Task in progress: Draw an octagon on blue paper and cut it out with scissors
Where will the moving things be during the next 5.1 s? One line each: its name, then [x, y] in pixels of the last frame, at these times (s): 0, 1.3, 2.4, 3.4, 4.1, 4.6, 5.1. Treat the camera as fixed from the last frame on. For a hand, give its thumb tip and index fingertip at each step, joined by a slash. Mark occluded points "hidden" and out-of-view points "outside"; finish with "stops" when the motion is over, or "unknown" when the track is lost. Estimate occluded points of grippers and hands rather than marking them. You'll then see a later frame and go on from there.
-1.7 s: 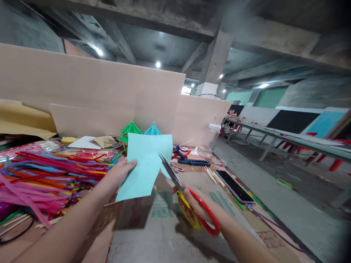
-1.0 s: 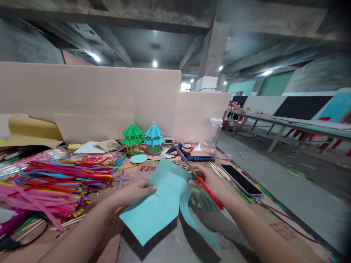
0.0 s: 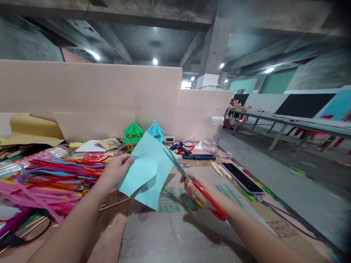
light blue paper sheet with octagon drawing: [148, 168] [156, 160] stops
right hand: [186, 182]/[183, 184] [185, 190]/[180, 190] stops

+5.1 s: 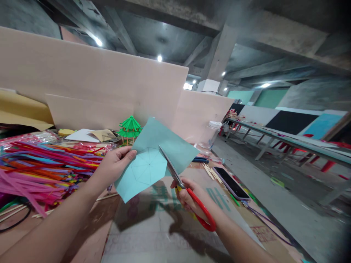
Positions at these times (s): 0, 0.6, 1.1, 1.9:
light blue paper sheet with octagon drawing: [152, 157] [151, 157] [150, 196] [166, 169]
scissors with red and yellow handles: [182, 185] [181, 185] [199, 168] [209, 168]
left hand: [137, 151]/[136, 153] [137, 152]/[136, 152] [150, 180]/[148, 180] [149, 162]/[150, 163]
right hand: [178, 189]/[172, 189] [175, 190]/[172, 189] [187, 170]/[190, 163] [192, 170]/[195, 161]

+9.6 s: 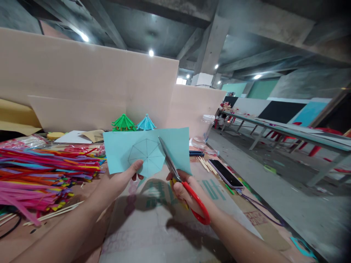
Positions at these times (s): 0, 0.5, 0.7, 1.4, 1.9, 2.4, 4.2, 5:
light blue paper sheet with octagon drawing: [147, 151] [147, 151] [146, 151] [146, 151] [146, 151] [146, 151] [149, 163] [158, 168]
scissors with red and yellow handles: [179, 180] [178, 180] [178, 180] [178, 180] [178, 179] [178, 180] [191, 169] [189, 165]
right hand: [173, 183]/[169, 183] [174, 182]/[169, 181] [173, 184]/[168, 182] [173, 183]/[168, 182] [172, 183]/[168, 182] [172, 184]/[167, 181] [179, 171]/[181, 164] [178, 175]/[179, 165]

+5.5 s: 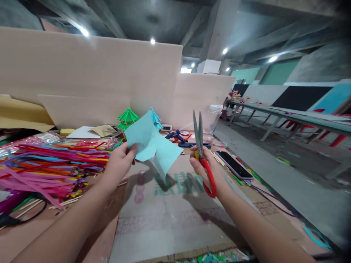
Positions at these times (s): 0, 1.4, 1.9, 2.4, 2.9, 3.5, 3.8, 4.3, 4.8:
scissors with red and yellow handles: [201, 155] [183, 169] stops
right hand: [189, 158]/[191, 152] [179, 171]/[175, 176] [179, 173]/[176, 177] [180, 173]/[177, 178] [180, 173]/[176, 177] [180, 172]/[178, 177] [181, 173]/[178, 177] [180, 173]/[178, 177] [180, 173]/[175, 175]

